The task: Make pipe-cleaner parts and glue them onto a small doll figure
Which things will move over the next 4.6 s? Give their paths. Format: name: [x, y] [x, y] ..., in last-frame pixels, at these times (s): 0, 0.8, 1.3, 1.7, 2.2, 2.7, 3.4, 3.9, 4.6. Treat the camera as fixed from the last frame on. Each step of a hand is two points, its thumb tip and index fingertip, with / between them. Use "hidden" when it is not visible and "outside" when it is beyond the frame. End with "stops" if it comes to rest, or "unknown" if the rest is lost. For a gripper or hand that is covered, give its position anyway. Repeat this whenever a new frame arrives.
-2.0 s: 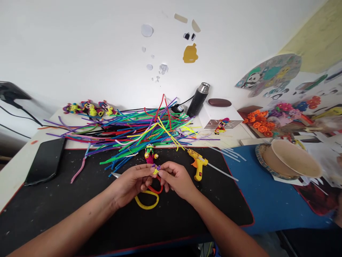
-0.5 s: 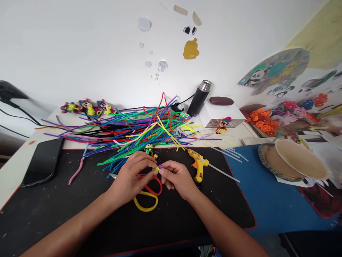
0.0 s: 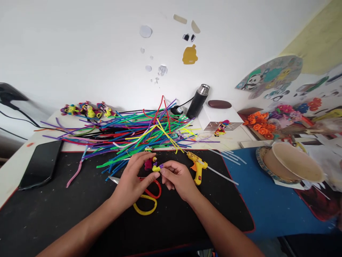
small yellow and purple pipe-cleaner piece: [157, 168] [155, 173] [153, 176] [152, 186] [148, 174] [147, 169] [145, 197] [143, 182] [145, 180]
left hand: [158, 170]/[156, 157] [156, 174]/[154, 172] [155, 176]/[153, 177] [154, 191]/[152, 192] [149, 179]/[145, 180] [148, 169]/[144, 170] [142, 203]/[142, 205] [143, 185]/[140, 187] [147, 181]/[145, 181]
right hand: [161, 168]/[160, 171] [157, 174]/[157, 175] [155, 178]/[155, 182] [149, 185]/[155, 187] [153, 174]/[155, 179] [150, 175]/[151, 179] [144, 198]/[151, 197] [148, 184]/[150, 188] [143, 187]/[149, 192]

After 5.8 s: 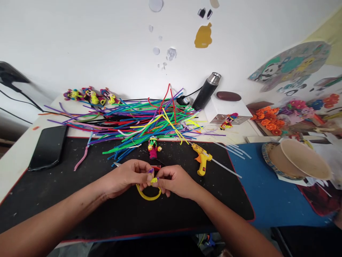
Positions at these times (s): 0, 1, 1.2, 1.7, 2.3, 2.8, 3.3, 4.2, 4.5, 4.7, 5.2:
small yellow and purple pipe-cleaner piece: [153, 177] [150, 158] [151, 157] [148, 179] [152, 181] [153, 173] [150, 160] [155, 162] [155, 162] [154, 164] [151, 176]
left hand: [156, 178]/[152, 179] [154, 160]/[150, 161] [153, 158]/[149, 157] [150, 184]/[147, 184] [153, 182]/[151, 185] [155, 176]/[152, 177] [155, 161]/[151, 163] [159, 164]/[154, 164] [159, 164]/[155, 164] [158, 168]/[154, 166] [157, 176]/[153, 179]
right hand: [151, 185]/[156, 186] [156, 164]/[156, 169] [153, 165]/[153, 171] [151, 184]/[153, 187] [156, 177]/[157, 183] [155, 169]/[157, 176] [154, 167]/[150, 161] [155, 166]/[155, 163] [155, 169]/[155, 171] [157, 169]/[154, 164] [157, 177]/[153, 177]

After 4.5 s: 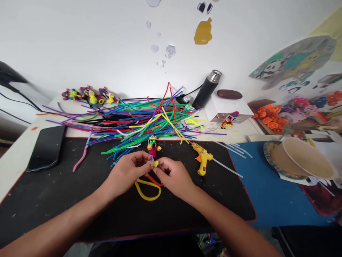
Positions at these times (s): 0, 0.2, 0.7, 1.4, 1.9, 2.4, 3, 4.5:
small yellow and purple pipe-cleaner piece: [154, 162] [153, 164] [151, 176] [154, 164] [155, 166] [156, 172] [158, 171] [158, 167]
left hand: [159, 164]/[154, 164] [157, 168]/[154, 166] [156, 176]/[152, 179] [157, 166]/[154, 167] [160, 168]/[156, 170] [160, 175]/[156, 177] [162, 173]/[156, 173] [157, 167]/[157, 168]
right hand: [154, 169]/[154, 171] [156, 169]/[154, 164] [157, 177]/[153, 178] [158, 166]/[158, 171] [157, 169]/[158, 170] [155, 176]/[157, 179] [160, 171]/[160, 176] [163, 165]/[162, 169]

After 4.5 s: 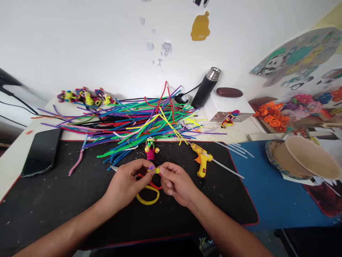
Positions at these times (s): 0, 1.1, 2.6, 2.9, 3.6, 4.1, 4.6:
small yellow and purple pipe-cleaner piece: [155, 170] [156, 166] [155, 164] [156, 146] [158, 135] [162, 139] [161, 142]
left hand: [154, 171]/[154, 172] [155, 168]/[155, 167] [154, 163]/[156, 165] [157, 147]/[155, 149] [160, 136]/[157, 137] [161, 138]/[161, 137] [161, 138]/[161, 145]
right hand: [160, 168]/[159, 172] [161, 163]/[163, 170] [158, 160]/[160, 166] [161, 145]/[160, 150] [162, 134]/[163, 140] [168, 137]/[168, 143] [171, 137]/[165, 139]

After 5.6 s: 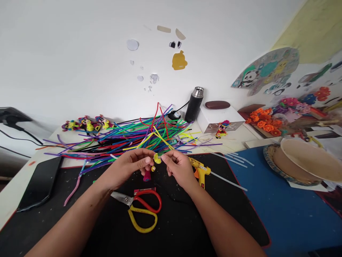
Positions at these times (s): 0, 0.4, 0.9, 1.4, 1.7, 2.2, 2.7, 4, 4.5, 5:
left hand: [153, 157]/[155, 157] [159, 165]/[157, 151] [158, 165]/[162, 159] [157, 164]/[162, 161] [156, 165]/[161, 161] [158, 164]/[159, 158] [158, 161]/[157, 159] [160, 160]/[158, 159] stops

